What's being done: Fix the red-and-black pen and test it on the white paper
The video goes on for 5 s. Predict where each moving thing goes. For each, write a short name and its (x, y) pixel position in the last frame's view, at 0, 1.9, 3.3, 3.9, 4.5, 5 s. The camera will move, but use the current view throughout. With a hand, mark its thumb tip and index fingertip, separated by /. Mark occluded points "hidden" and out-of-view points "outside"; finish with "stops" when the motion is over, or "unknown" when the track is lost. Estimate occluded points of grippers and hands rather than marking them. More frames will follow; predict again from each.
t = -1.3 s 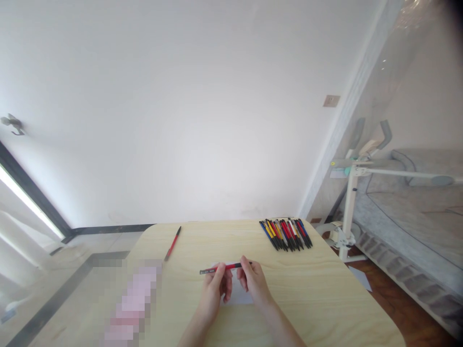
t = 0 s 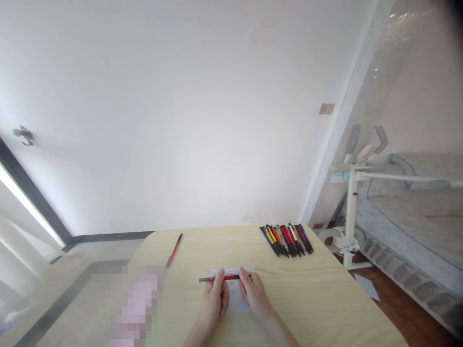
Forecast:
red-and-black pen: (225, 278) (189, 240) (161, 240) (148, 243) (125, 251) (123, 253)
red-and-black pen: (174, 251) (189, 250) (163, 248) (151, 254) (129, 263) (126, 264)
bunch of assorted colored pens: (287, 240) (272, 245) (262, 243) (208, 242) (176, 254) (175, 257)
left hand: (223, 271)/(224, 304) (193, 242)/(192, 245) (167, 240)/(166, 244) (157, 244)/(155, 248) (136, 250)/(135, 255) (135, 251)/(134, 256)
right hand: (241, 266)/(244, 290) (268, 253)/(277, 228) (262, 247)/(258, 229) (207, 250)/(208, 233) (171, 258)/(188, 233) (167, 265)/(188, 235)

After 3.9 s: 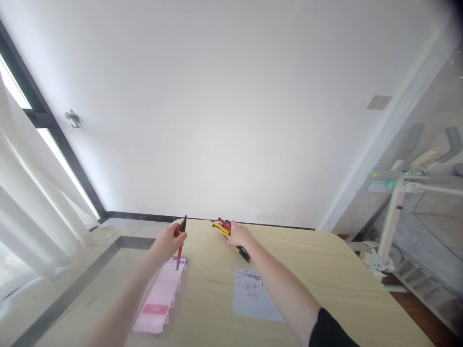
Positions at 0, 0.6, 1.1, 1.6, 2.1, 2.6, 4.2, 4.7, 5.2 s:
red-and-black pen: (177, 232) (156, 237) (154, 239) (167, 240) (224, 236) (228, 247) (228, 258) (218, 259) hidden
red-and-black pen: (181, 244) (160, 250) (157, 251) (175, 252) (241, 247) (340, 257) (339, 243) (338, 257) (339, 257)
bunch of assorted colored pens: (231, 238) (199, 245) (198, 248) (199, 253) (201, 245) (201, 245) (201, 245) (201, 245) hidden
left hand: (185, 234)/(183, 238) (166, 238)/(165, 242) (165, 239)/(164, 243) (183, 240)/(179, 243) (240, 236)/(233, 243) (242, 240)/(239, 253) (242, 256)/(237, 270) (228, 255)/(224, 259) unknown
right hand: (230, 247)/(231, 229) (194, 248)/(210, 226) (191, 254)/(210, 228) (191, 248)/(211, 228) (235, 248)/(233, 247) (331, 252)/(328, 255) (339, 246)/(333, 246) (335, 255)/(324, 251) (261, 251)/(254, 246)

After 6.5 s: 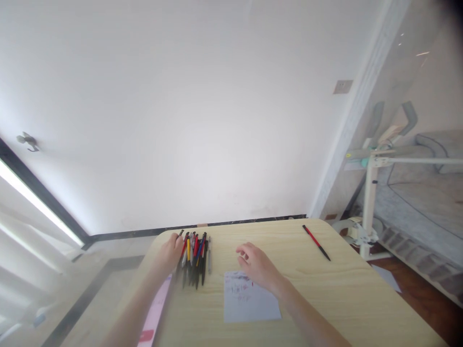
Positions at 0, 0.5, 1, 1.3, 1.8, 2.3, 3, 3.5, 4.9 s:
red-and-black pen: hidden (233, 280) (238, 268) (241, 266) (252, 258) (252, 260) (253, 258) (244, 275) (236, 284)
right hand: (242, 258)/(236, 254) (259, 282)/(255, 287) (251, 273)/(253, 283) (259, 262)/(259, 277) (268, 255)/(269, 272) (269, 255)/(270, 273) (270, 254)/(271, 273) (262, 262)/(266, 287) (257, 274)/(261, 298)

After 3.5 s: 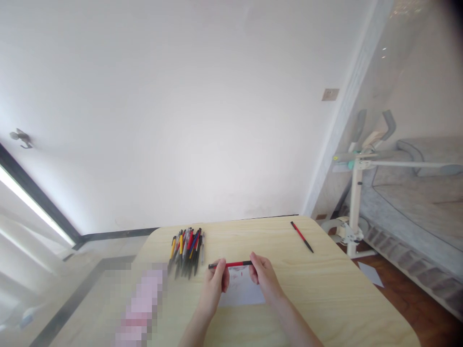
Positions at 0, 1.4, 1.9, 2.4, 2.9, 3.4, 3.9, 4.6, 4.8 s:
red-and-black pen: (234, 264) (226, 272) stops
right hand: (250, 253)/(253, 275) (245, 263)/(249, 285) (246, 262)/(249, 285) (244, 264)/(247, 283) (243, 264)/(246, 282) stops

